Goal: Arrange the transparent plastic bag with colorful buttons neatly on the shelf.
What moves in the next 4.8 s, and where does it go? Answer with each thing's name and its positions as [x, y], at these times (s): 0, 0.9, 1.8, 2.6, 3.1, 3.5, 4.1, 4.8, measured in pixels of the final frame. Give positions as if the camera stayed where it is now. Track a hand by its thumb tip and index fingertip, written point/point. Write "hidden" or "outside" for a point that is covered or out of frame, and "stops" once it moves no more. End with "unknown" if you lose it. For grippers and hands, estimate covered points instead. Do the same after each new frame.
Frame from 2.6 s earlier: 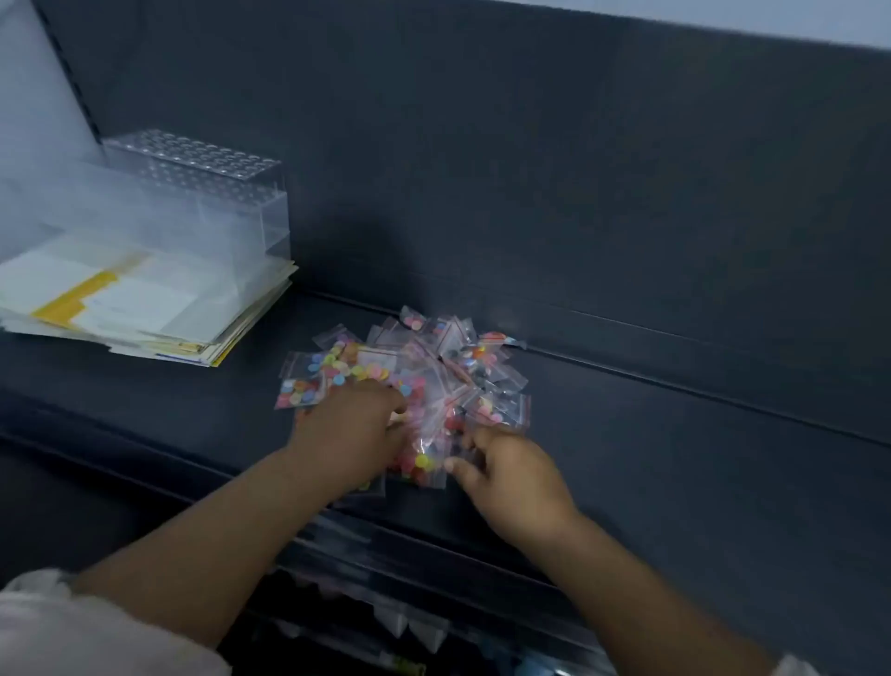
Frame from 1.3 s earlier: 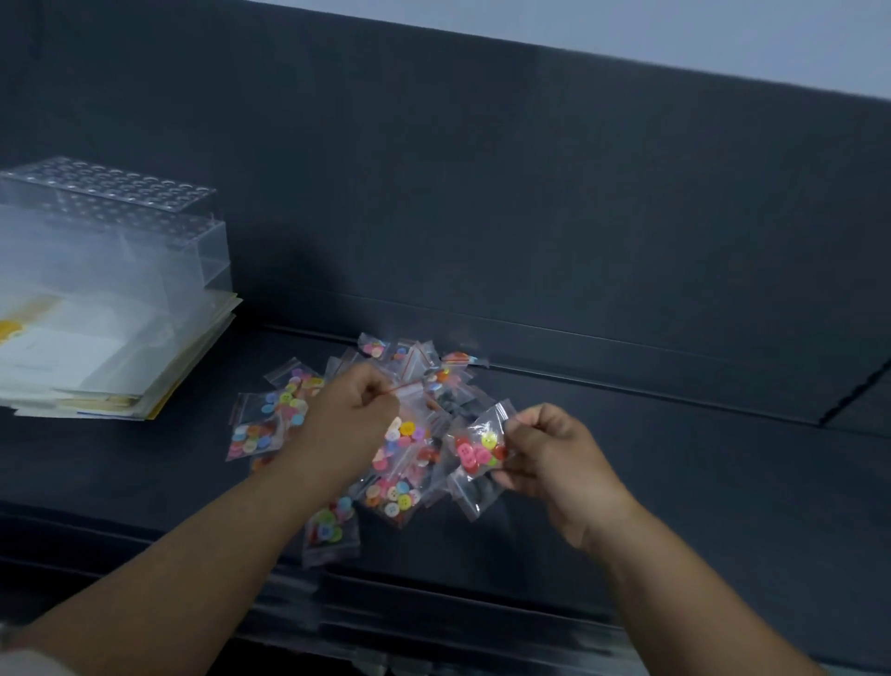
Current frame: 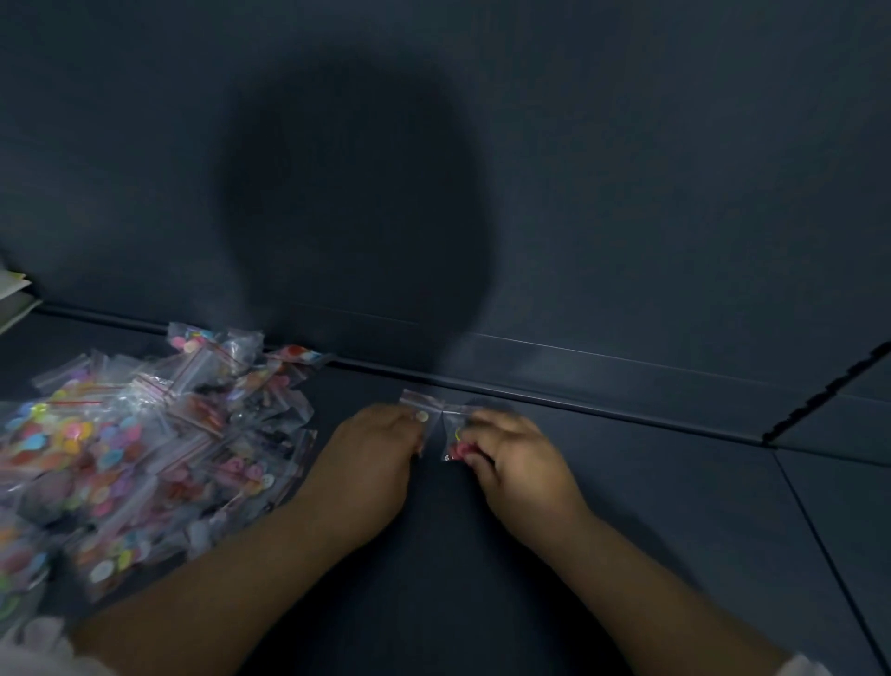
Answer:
bag of white, blue and red buttons: [416, 414] [400, 399] hidden [397, 407] stops
bag of pink buttons with one yellow: [461, 435] [444, 413] stops
bag of pink and purple buttons: hidden hidden hidden [123, 465] [96, 483] [116, 485] [153, 446] [261, 420]
bag of pink, yellow and blue buttons: hidden hidden hidden hidden hidden [87, 403] [152, 396] [247, 406]
left hand: [401, 451]/[415, 453] [407, 447]/[415, 401] [214, 430]/[233, 380] [113, 470]/[133, 429] [82, 404]/[107, 411] [53, 409]/[65, 406] [140, 406]/[140, 407] [163, 411]/[161, 415]
right hand: [464, 454]/[457, 450] [439, 448]/[436, 397] [286, 442]/[290, 401] [121, 499]/[155, 462] [87, 524]/[121, 479] [120, 490]/[112, 468] [156, 459]/[164, 462] [262, 404]/[254, 409]

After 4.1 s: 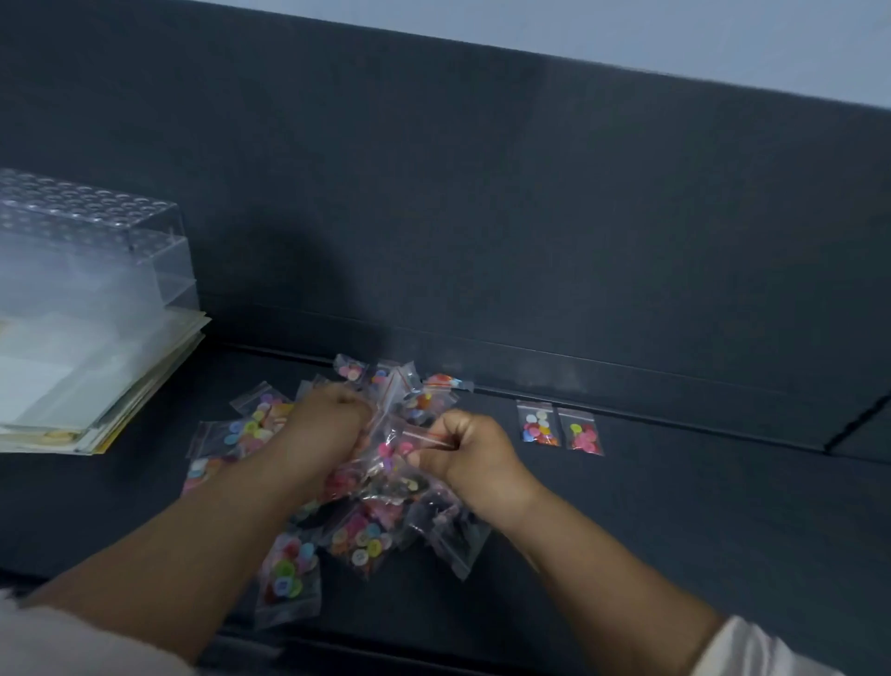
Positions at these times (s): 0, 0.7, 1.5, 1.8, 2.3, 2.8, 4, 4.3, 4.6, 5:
bag of pink and purple buttons: [401, 449] [476, 428] [613, 440] [608, 440] [615, 442] hidden [623, 440] stops
bag of pink, yellow and blue buttons: [379, 411] [453, 419] [537, 427] [549, 432] [578, 429] [654, 435] [667, 456] [667, 445] stops
left hand: [365, 420]/[374, 419] [381, 424]/[385, 426] [543, 409]/[551, 408] [555, 416]/[564, 414] [589, 416]/[595, 405] [676, 423]/[670, 408] [614, 499]/[626, 468] [654, 468]/[649, 425] [654, 467]/[648, 423] [650, 467]/[643, 411]
right hand: [406, 459]/[428, 459] [480, 415]/[485, 417] [630, 433]/[627, 424] [629, 443]/[614, 424] [634, 435]/[620, 421] [679, 439]/[679, 419] [708, 481]/[679, 461] [697, 473]/[652, 437] [697, 478]/[653, 435] [675, 463]/[653, 428]

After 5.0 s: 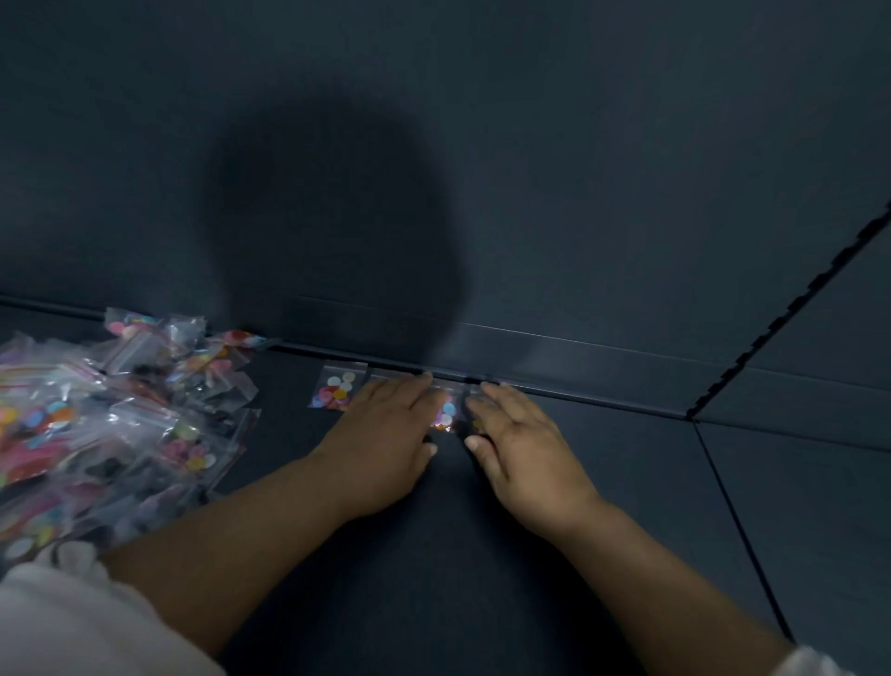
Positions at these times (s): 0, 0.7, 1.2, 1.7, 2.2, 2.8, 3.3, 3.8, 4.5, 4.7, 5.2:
bag of mixed multicolor buttons: hidden [63, 529] [63, 529] [50, 517] [12, 450] [314, 422] [556, 432] [543, 425] stops
bag of green, blue and pink buttons: hidden hidden outside outside outside [232, 427] [400, 418] [442, 420] [499, 396] [532, 396] [608, 435]
left hand: [442, 436]/[450, 371] [52, 439]/[86, 396] outside outside outside [258, 396]/[253, 394] [405, 394]/[403, 389] [445, 397]/[448, 394] [487, 387]/[480, 379] [513, 412]/[508, 402] [547, 454]/[552, 405]
right hand: [464, 433]/[466, 390] [139, 438]/[161, 406] outside [1, 502]/[7, 491] outside [302, 412]/[307, 401] [554, 418]/[556, 405] [555, 426]/[548, 403] [508, 395]/[505, 414] [526, 404]/[539, 403] [610, 423]/[612, 421]

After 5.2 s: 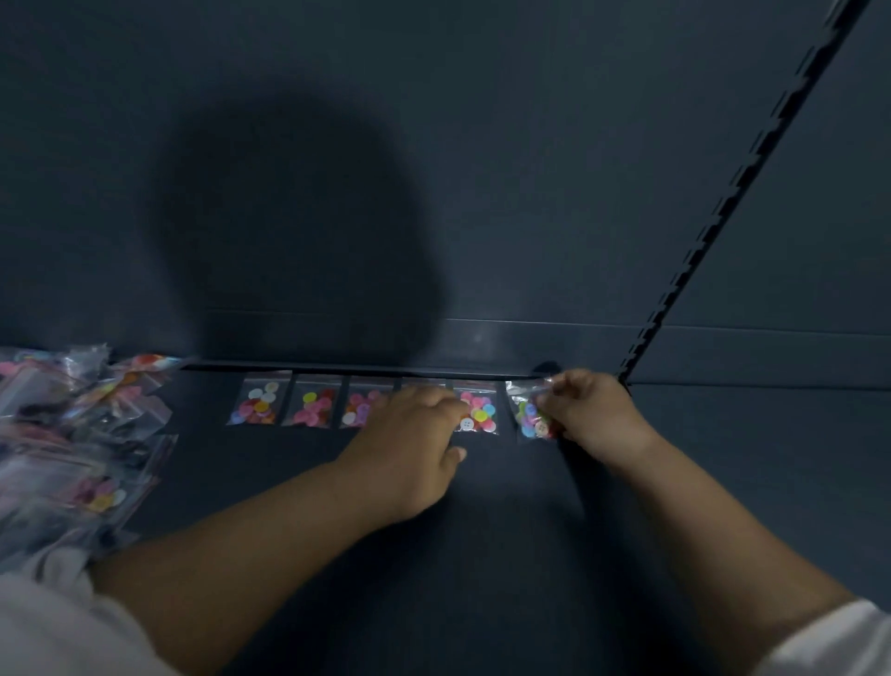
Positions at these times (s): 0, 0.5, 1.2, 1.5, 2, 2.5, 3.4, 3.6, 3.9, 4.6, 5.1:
bag of green, blue and pink buttons: [533, 410] [518, 405] [509, 413] stops
bag of green, pink and red buttons: hidden hidden hidden hidden hidden hidden [63, 492] [63, 492] [67, 485] [63, 485] [50, 433]
left hand: [469, 438]/[473, 387] [493, 475]/[495, 404] [449, 446]/[450, 374] [286, 434]/[287, 367] outside outside outside outside outside/[31, 423] [25, 497]/[43, 422] outside
right hand: [537, 397]/[539, 395] [509, 450]/[510, 392] [460, 426]/[475, 368] [325, 430]/[336, 360] [3, 520]/[21, 472] [62, 485]/[49, 479] [107, 436]/[95, 452] [97, 505]/[134, 477] [109, 489]/[121, 495] [89, 487]/[109, 483] [84, 435]/[71, 464]

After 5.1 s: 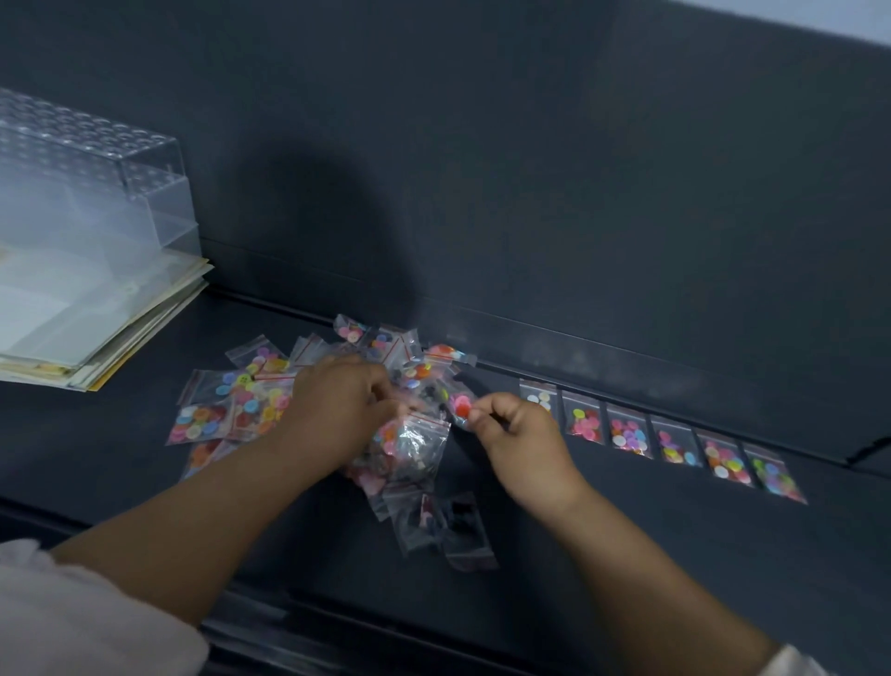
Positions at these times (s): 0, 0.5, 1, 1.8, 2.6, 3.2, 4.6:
bag of green, pink and red buttons: [457, 403] [477, 406] [508, 423] [661, 469] [833, 491] [807, 480] [818, 490]
bag of mostly orange buttons: [418, 375] [420, 373] [469, 371] [614, 421] [717, 461] [712, 463] [517, 404]
left hand: [406, 401]/[384, 408] [404, 384]/[408, 364] [464, 356]/[466, 369] [651, 444]/[641, 427] [750, 456]/[753, 449] [747, 459]/[742, 455] [502, 451]/[482, 386]
right hand: [469, 409]/[467, 431] [492, 396]/[481, 407] [509, 417]/[507, 409] [666, 449]/[678, 440] [833, 488]/[843, 482] [824, 508]/[809, 478] [536, 412]/[538, 390]

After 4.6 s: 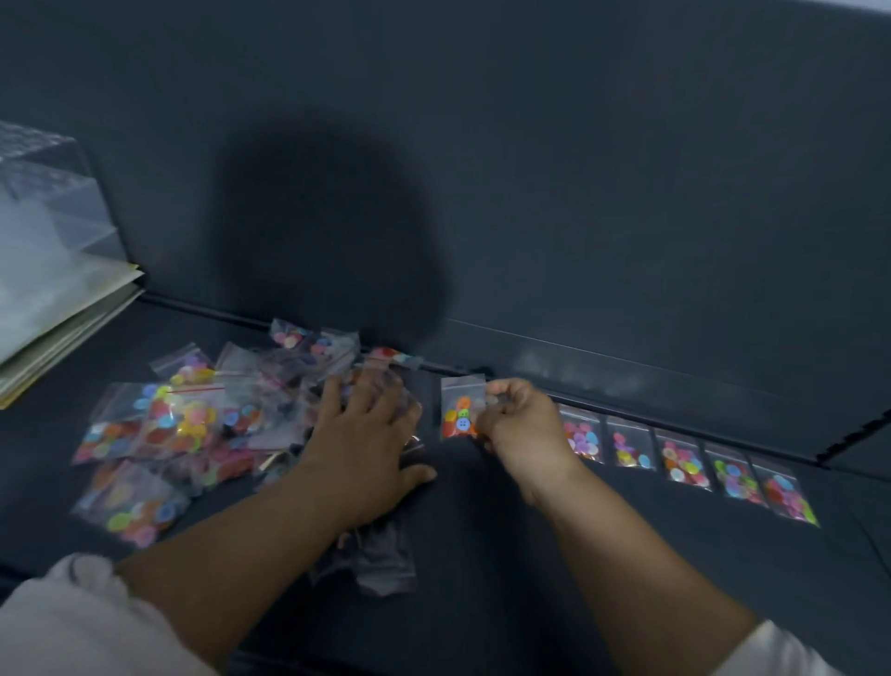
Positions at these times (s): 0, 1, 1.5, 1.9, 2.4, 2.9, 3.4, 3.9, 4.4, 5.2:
bag of mostly orange buttons: [462, 408] [433, 394] [434, 398] stops
bag of pink, orange and blue buttons: [394, 358] [394, 358] [379, 355] [379, 334] [461, 454] [483, 487] [479, 480] [476, 472] [474, 471] [443, 445]
bag of yellow, pink and white buttons: hidden hidden hidden [324, 358] [369, 380] [426, 457] [434, 461] [433, 462] [430, 464] [401, 432]
left hand: [437, 460]/[421, 391] [378, 451]/[380, 382] [328, 391]/[332, 362] [343, 374]/[335, 367] [365, 372]/[375, 383] [423, 446]/[420, 408] [422, 465]/[434, 462] [426, 466]/[432, 461] [431, 463]/[434, 442] [165, 375]/[171, 364]
right hand: [476, 417]/[477, 394] [404, 424]/[411, 386] [395, 367]/[398, 360] [404, 338]/[390, 342] [474, 411]/[462, 413] [502, 448]/[497, 426] [474, 484]/[483, 499] [486, 474]/[481, 482] [483, 456]/[472, 445] [214, 398]/[213, 381]

